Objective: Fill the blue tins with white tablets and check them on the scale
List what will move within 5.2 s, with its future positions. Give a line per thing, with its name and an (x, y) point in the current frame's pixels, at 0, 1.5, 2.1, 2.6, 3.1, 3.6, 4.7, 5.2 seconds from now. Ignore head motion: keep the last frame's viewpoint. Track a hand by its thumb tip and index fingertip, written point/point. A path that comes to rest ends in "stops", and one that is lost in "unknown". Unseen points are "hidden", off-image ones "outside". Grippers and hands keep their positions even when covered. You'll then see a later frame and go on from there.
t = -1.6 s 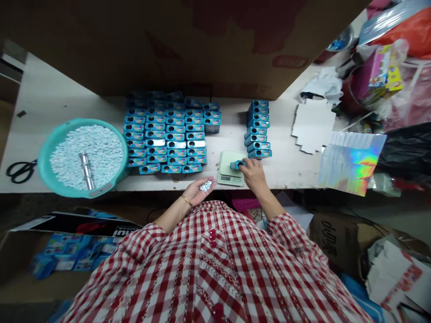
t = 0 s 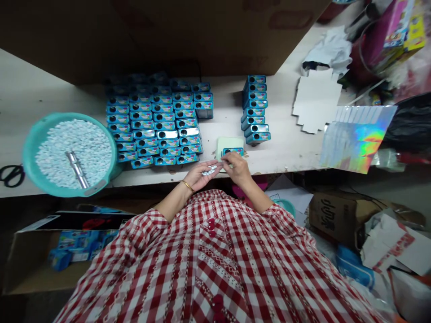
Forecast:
blue tin: (233, 152) (231, 150) (205, 114) stops
blue tin: (259, 136) (259, 136) (259, 136) (255, 139) (231, 151) stops
handful of white tablets: (209, 170) (197, 179) (184, 177) (193, 178) (197, 179) (191, 189) (198, 174) (197, 182)
left hand: (212, 169)/(217, 161) (200, 177)/(203, 170) (188, 174)/(190, 168) (196, 174)/(199, 168) (200, 178)/(204, 170) (196, 186)/(202, 172) (202, 173)/(206, 162) (200, 190)/(206, 173)
right hand: (223, 161)/(219, 161) (236, 153)/(234, 144) (223, 123)/(219, 115) (256, 143)/(256, 143) (211, 170)/(207, 165) (196, 188)/(194, 186) (237, 150)/(230, 147) (197, 189)/(195, 188)

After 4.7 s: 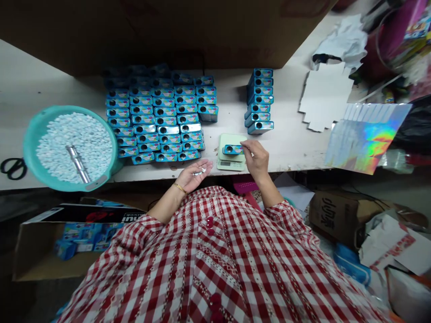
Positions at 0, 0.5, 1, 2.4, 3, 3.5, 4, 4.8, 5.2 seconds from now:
handful of white tablets: (200, 171) (199, 180) (197, 189) (196, 184) (204, 180) (204, 175) (202, 176) (199, 185) (209, 170)
left hand: (204, 171)/(208, 160) (201, 188)/(208, 171) (202, 186)/(209, 177) (198, 173)/(207, 172) (207, 169)/(213, 170) (205, 165)/(216, 164) (203, 165)/(214, 164) (198, 169)/(212, 168) (207, 162)/(214, 164)
right hand: (241, 148)/(234, 145) (199, 187)/(196, 186) (208, 184)/(206, 185) (200, 184)/(196, 182) (208, 180)/(203, 179) (221, 161)/(218, 161) (224, 160)/(219, 158) (203, 186)/(200, 185) (225, 157)/(221, 157)

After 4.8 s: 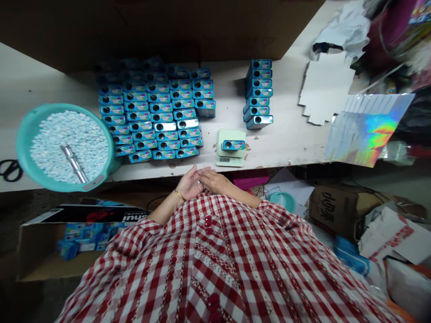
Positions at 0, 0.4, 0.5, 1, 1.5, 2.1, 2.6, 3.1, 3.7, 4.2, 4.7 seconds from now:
blue tin: (234, 144) (234, 144) (234, 144) (234, 144) (234, 144) (231, 144) (206, 114) stops
blue tin: (262, 119) (262, 119) (262, 119) (262, 119) (262, 119) (262, 119) (262, 119) (258, 121) (261, 140) (265, 144) (265, 144)
handful of white tablets: (198, 182) (208, 167) (207, 166) hidden hidden hidden hidden hidden hidden hidden hidden
left hand: (197, 166)/(211, 165) (206, 158)/(213, 160) (206, 159)/(212, 161) (202, 170)/(211, 170) (199, 168)/(209, 169) (194, 163)/(197, 165) (182, 161)/(184, 161) (214, 155)/(216, 155) (237, 148)/(238, 146) (225, 170)/(226, 166) (213, 167)/(216, 167)
right hand: (202, 183)/(200, 182) (224, 153)/(219, 153) (229, 147)/(224, 145) (205, 182)/(202, 180) (230, 159)/(225, 157) (235, 150)/(232, 145) (213, 121)/(209, 112) (261, 126)/(259, 124) (260, 147)/(258, 143) (240, 180)/(236, 177) (265, 162)/(269, 156)

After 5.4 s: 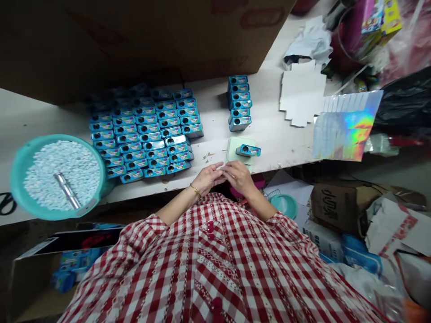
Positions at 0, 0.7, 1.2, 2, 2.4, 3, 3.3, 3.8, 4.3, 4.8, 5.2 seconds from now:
handful of white tablets: hidden hidden hidden (70, 186) (99, 192) (177, 190) (136, 221) (117, 232) (177, 192) (210, 189) (211, 190)
left hand: (224, 170)/(223, 163) (102, 174)/(96, 170) (105, 172)/(99, 173) (54, 179)/(58, 185) (85, 181)/(98, 189) (171, 178)/(173, 187) (131, 209)/(129, 220) (113, 218)/(110, 230) (178, 178)/(176, 186) (213, 178)/(220, 177) (215, 181)/(219, 180)
right hand: (224, 170)/(221, 168) (232, 162)/(231, 159) (230, 194)/(227, 192) (211, 189)/(208, 188) (197, 197)/(193, 196) (177, 195)/(173, 194) (124, 181)/(125, 180) (117, 174)/(115, 178) (248, 153)/(243, 152) (213, 192)/(208, 185) (218, 190)/(214, 188)

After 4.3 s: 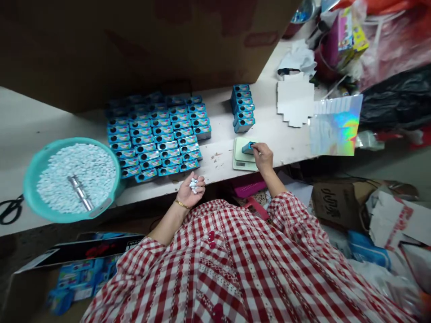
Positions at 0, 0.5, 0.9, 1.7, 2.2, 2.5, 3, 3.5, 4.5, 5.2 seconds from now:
handful of white tablets: (194, 185) (222, 183) (224, 185) (234, 169) (229, 170) (229, 174) (222, 181) (233, 165) (221, 185) (227, 177)
left hand: (194, 173)/(194, 179) (224, 174)/(230, 172) (226, 176)/(230, 174) (235, 162)/(239, 159) (229, 164)/(234, 162) (229, 167)/(234, 164) (224, 173)/(228, 172) (234, 159)/(240, 157) (223, 178)/(226, 175) (228, 169)/(235, 166)
right hand: (256, 147)/(252, 147) (226, 185)/(220, 179) (230, 184)/(226, 183) (248, 158)/(242, 156) (256, 147)/(250, 143) (238, 170)/(232, 165) (228, 181)/(225, 180) (253, 148)/(250, 148) (226, 185)/(222, 184) (253, 153)/(249, 154)

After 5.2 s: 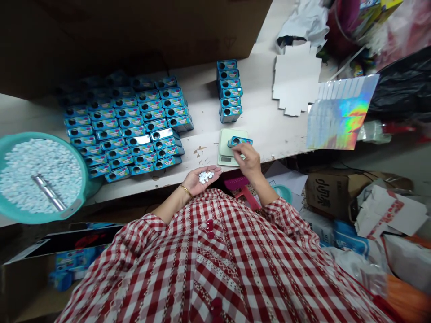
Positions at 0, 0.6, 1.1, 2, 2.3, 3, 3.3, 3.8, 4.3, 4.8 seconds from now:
blue tin: (240, 142) (240, 142) (240, 142) (183, 130) stops
blue tin: (231, 112) (231, 112) (231, 112) (231, 112) (227, 112) (235, 145) stops
handful of white tablets: (205, 177) (198, 182) (189, 183) (171, 184) (177, 181) (191, 181) (193, 184) (197, 184) (202, 176) (201, 181)
left hand: (208, 168)/(216, 165) (200, 176)/(206, 171) (192, 178)/(197, 172) (173, 179)/(177, 172) (178, 176)/(183, 168) (195, 172)/(202, 166) (196, 176)/(201, 172) (201, 176)/(204, 174) (204, 168)/(213, 163) (204, 171)/(213, 166)
right hand: (233, 152)/(229, 152) (249, 165)/(250, 158) (241, 150)/(247, 134) (209, 122)/(206, 117) (232, 118)/(232, 120) (197, 182)/(192, 175) (200, 185)/(197, 180) (204, 184)/(201, 181) (232, 147)/(226, 145) (208, 181)/(203, 175)

